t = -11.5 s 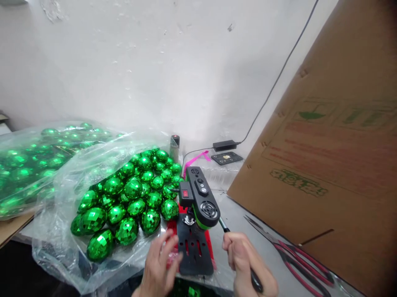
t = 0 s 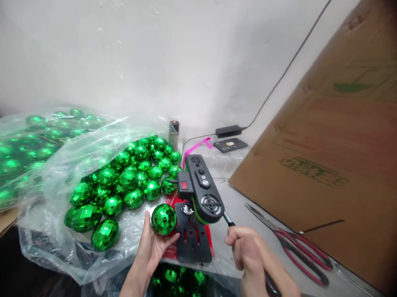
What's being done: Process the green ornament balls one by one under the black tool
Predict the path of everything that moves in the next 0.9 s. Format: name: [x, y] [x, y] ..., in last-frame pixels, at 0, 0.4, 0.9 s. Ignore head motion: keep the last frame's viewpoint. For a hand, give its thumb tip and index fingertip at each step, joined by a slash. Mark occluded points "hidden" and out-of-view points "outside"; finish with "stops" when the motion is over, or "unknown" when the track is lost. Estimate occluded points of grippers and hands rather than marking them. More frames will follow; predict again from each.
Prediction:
green faceted ornament ball: [164, 219] [180, 223] [195, 233]
left hand: [151, 208]/[164, 211] [181, 224]/[170, 212] [199, 242]/[185, 215]

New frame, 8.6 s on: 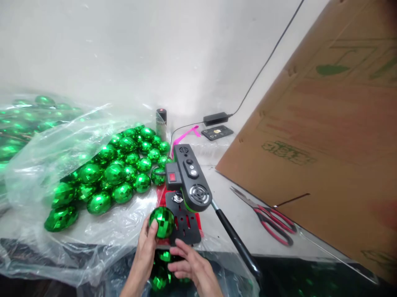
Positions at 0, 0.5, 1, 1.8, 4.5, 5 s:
green faceted ornament ball: hidden [177, 219] [183, 217] [187, 219] hidden hidden

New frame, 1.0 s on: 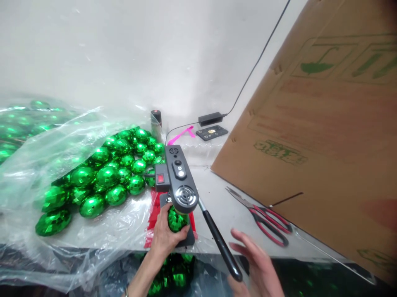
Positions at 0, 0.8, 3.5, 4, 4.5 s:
green faceted ornament ball: [107, 175] [107, 175] [107, 175] [111, 175] [141, 214]

